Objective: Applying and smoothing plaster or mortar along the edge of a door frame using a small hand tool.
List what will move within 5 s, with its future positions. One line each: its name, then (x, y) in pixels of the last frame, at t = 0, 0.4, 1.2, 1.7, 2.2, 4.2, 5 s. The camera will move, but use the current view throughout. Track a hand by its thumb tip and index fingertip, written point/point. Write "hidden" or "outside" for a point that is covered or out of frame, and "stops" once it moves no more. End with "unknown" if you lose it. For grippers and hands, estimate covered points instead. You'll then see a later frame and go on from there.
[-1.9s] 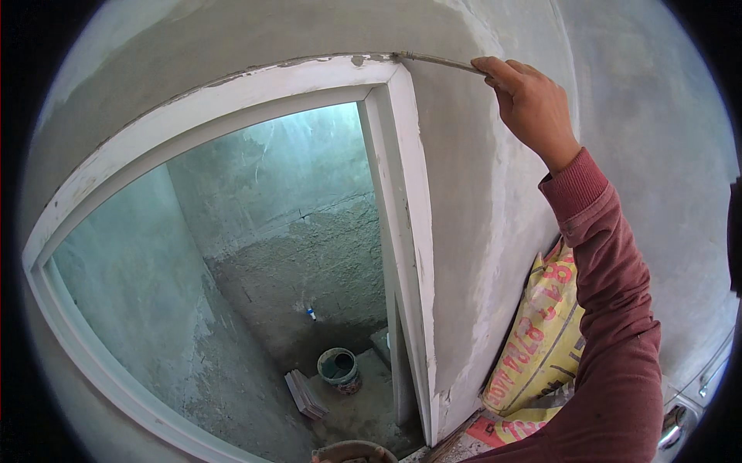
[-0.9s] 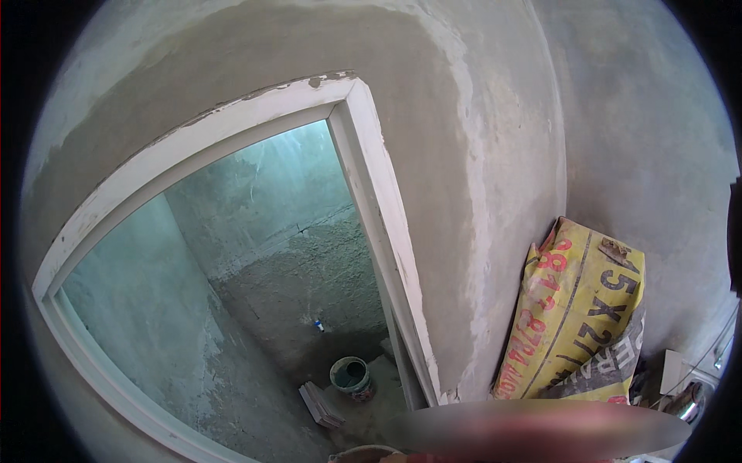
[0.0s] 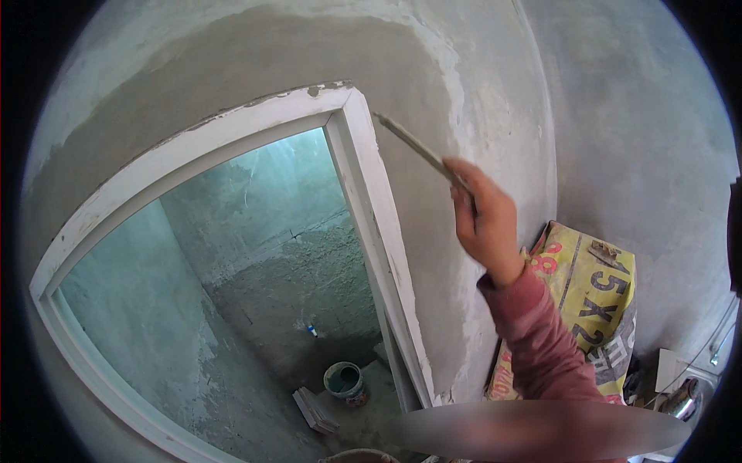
small thin brush: (423, 152) (404, 85) (402, 76) (408, 77) (409, 75) (413, 307) (355, 453)
right hand: (463, 193)/(454, 169) (450, 99)/(440, 88) (450, 81)/(438, 72) (455, 82)/(443, 73) (459, 82)/(445, 72) (442, 312)/(425, 309) outside/(386, 462)

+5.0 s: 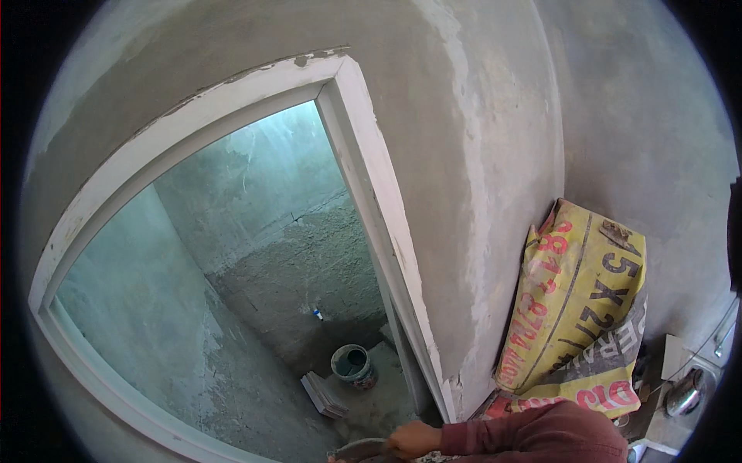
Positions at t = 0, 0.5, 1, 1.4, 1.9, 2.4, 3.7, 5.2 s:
small thin brush: (365, 442) (437, 177) (411, 89) (404, 88) (405, 93) (409, 89) (421, 95) (361, 443)
mortar bucket with wire handle: (365, 455) (366, 453) (369, 445) (370, 443) (371, 442) (371, 441) (373, 443) (364, 447)
right hand: (403, 453)/(397, 451) (477, 246)/(475, 225) (448, 134)/(437, 100) (446, 133)/(433, 99) (450, 129)/(434, 103) (451, 131)/(435, 97) (458, 140)/(444, 102) (378, 453)/(380, 451)

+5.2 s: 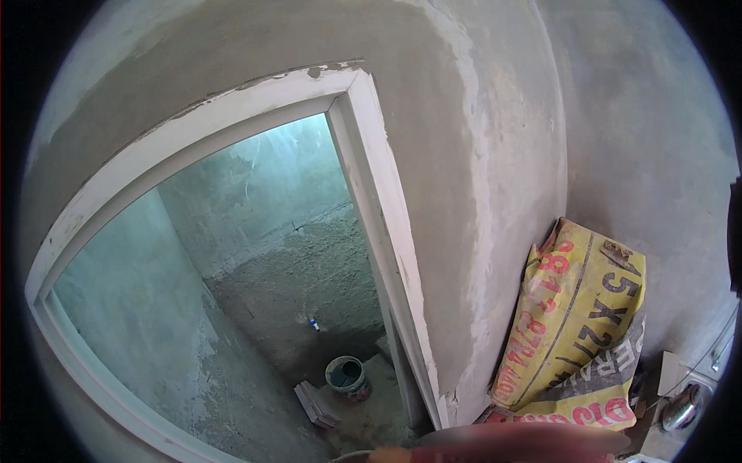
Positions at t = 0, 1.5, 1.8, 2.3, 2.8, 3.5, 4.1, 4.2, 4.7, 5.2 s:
small thin brush: (354, 455) (415, 104) (417, 105) (421, 101) (417, 104) (416, 94) (428, 106) (429, 98) (426, 108) (430, 66)
right hand: outside (452, 145)/(444, 114) (455, 146)/(443, 113) (460, 144)/(449, 113) (458, 138)/(445, 111) (455, 132)/(443, 101) (465, 148)/(454, 114) (464, 136)/(452, 105) (465, 137)/(452, 106) (490, 82)/(471, 66)

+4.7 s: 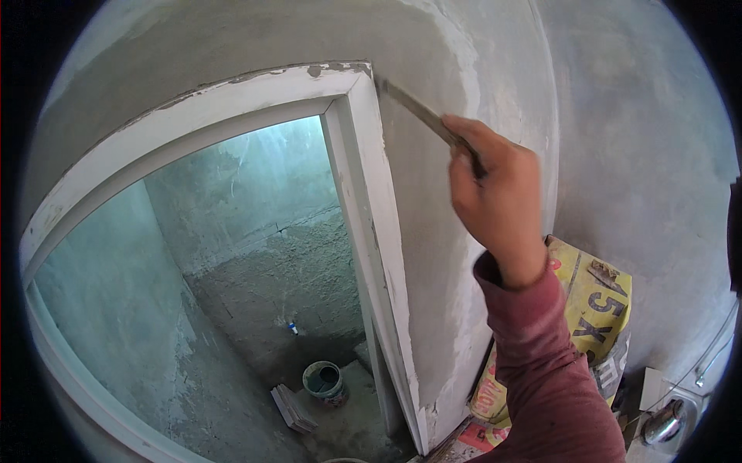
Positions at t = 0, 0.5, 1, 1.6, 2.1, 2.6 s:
small thin brush: (431, 120) (438, 76) (436, 72) (439, 87) (430, 101) (424, 162)
right hand: (469, 154)/(459, 121) (497, 98)/(481, 81) (499, 91)/(477, 77) (488, 122)/(478, 101) (467, 141)/(459, 117) (477, 216)/(465, 197)

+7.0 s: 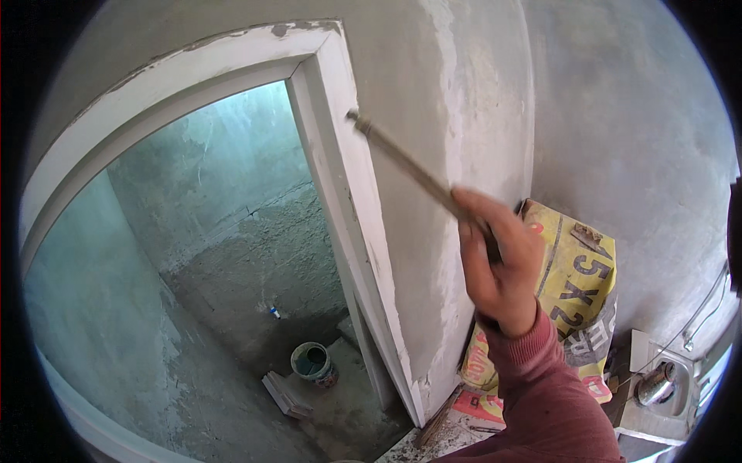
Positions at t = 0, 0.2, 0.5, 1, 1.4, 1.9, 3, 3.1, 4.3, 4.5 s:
small thin brush: (422, 177) (342, 404) (352, 429) (366, 460) (353, 448) (341, 457) outside outside (404, 116) (408, 111)
left hand: (303, 439)/(304, 444) outside (287, 455)/(301, 457) (280, 454)/(295, 458) (271, 460)/outside outside outside outside outside outside
right hand: (471, 230)/(460, 195) (383, 402)/(371, 394) outside (382, 447)/(379, 446) (380, 441)/(380, 444) outside outside outside (439, 164)/(436, 131) (440, 160)/(435, 127)

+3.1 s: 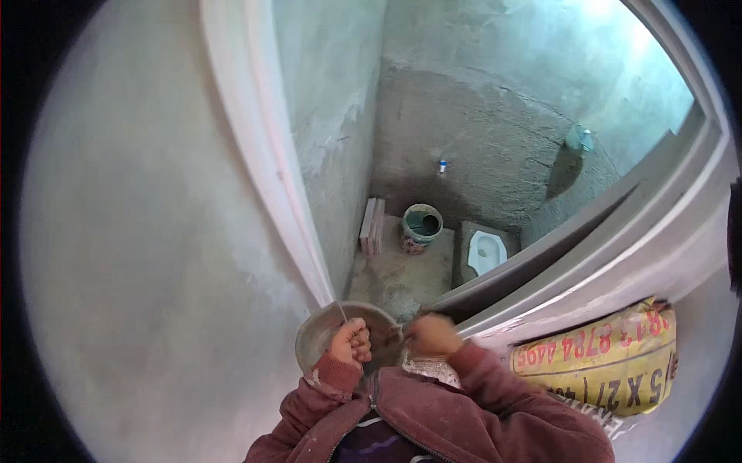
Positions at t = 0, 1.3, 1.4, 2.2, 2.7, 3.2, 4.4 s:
small thin brush: (403, 336) (717, 197) (718, 198) (713, 200) (711, 207) (716, 208) (704, 209)
mortar bucket with wire handle: (348, 340) hidden hidden hidden hidden (416, 317) (428, 323)
left hand: (357, 319)/(354, 331) (366, 301)/(357, 315) (352, 298)/(344, 310) (364, 300)/(354, 318) (363, 304)/(351, 318) (357, 300)/(346, 315) (370, 307)/(364, 327)
right hand: (404, 337)/(408, 333) (707, 233)/(719, 220) (709, 232)/(720, 219) (704, 240)/(715, 224) (699, 246)/(713, 230) (704, 242)/(717, 229) (692, 255)/(705, 235)

